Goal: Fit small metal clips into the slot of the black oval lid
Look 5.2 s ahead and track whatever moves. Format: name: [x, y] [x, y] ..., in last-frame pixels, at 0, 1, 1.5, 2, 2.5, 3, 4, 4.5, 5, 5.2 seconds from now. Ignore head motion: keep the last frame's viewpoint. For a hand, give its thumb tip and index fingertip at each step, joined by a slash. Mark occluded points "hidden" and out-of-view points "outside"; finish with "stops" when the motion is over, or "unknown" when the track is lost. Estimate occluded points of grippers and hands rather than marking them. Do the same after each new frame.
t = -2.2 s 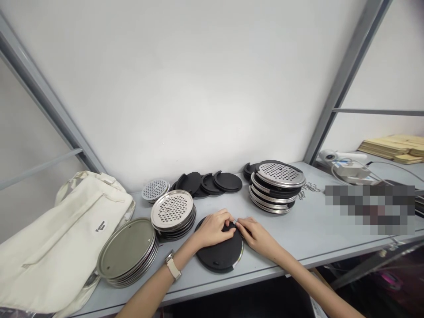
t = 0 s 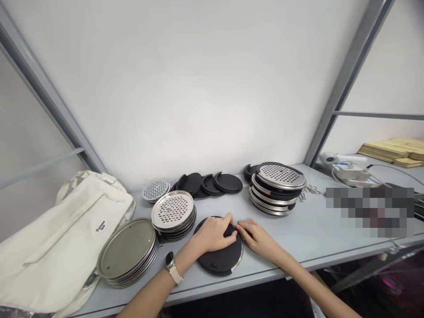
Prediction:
left hand: [234, 233]/[232, 226] [234, 234]/[232, 231] [233, 232]/[234, 229] [230, 225]/[225, 220] [232, 234]/[228, 231] [231, 234]/[228, 231] [231, 230]/[234, 227] [231, 229]/[228, 226] [233, 233]/[233, 226] [233, 233]/[238, 220]

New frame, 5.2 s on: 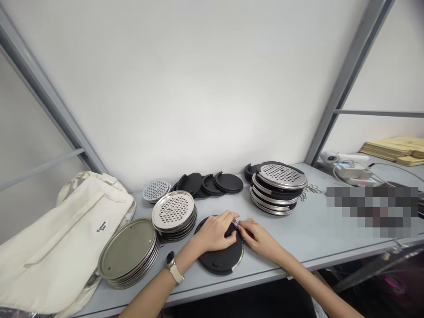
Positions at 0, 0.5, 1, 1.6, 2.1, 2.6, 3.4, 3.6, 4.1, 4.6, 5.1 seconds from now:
left hand: [234, 233]/[239, 220] [233, 234]/[238, 214] [230, 231]/[235, 216] [231, 225]/[225, 222] [235, 235]/[231, 232] [235, 234]/[239, 225] [232, 230]/[236, 220] [232, 230]/[233, 224] [234, 233]/[235, 225] stops

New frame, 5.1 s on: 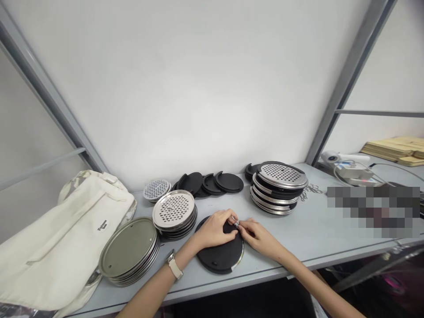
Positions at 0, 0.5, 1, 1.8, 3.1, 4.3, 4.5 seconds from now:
left hand: [236, 232]/[238, 223] [234, 230]/[236, 222] [235, 234]/[238, 218] [236, 236]/[235, 211] [235, 233]/[233, 211] [237, 235]/[236, 215] [237, 236]/[235, 216]

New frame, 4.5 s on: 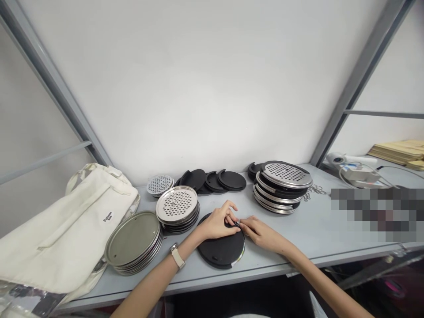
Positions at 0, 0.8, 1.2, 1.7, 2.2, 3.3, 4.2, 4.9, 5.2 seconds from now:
left hand: [239, 232]/[238, 213] [239, 232]/[234, 214] [238, 230]/[234, 214] [237, 230]/[234, 216] [239, 231]/[235, 223] [236, 230]/[229, 231] stops

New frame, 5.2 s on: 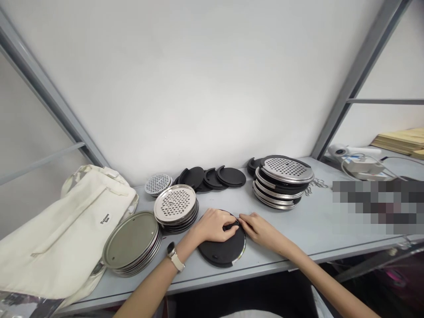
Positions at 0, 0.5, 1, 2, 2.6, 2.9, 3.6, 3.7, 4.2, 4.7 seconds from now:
small metal clip: [238, 220] [242, 218] [241, 211] [236, 215] [236, 216] [236, 217] stops
right hand: [239, 220]/[242, 230] [244, 218]/[252, 229] [241, 211]/[245, 219] [237, 212]/[243, 222] [237, 214]/[245, 223] [238, 214]/[243, 223] [238, 216]/[241, 225] [238, 216]/[241, 225] stops

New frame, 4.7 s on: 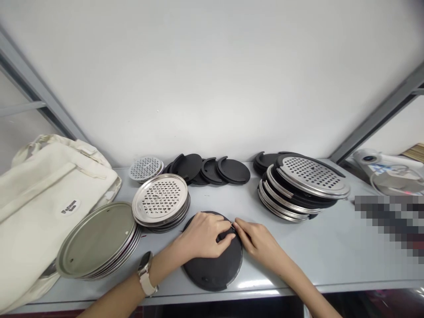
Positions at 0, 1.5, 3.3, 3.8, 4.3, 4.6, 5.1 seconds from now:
black oval lid: [212, 251] [209, 245] [216, 259] [216, 259] [216, 259] [215, 260] [212, 258]
left hand: [231, 235]/[224, 236] [228, 226]/[232, 227] unknown

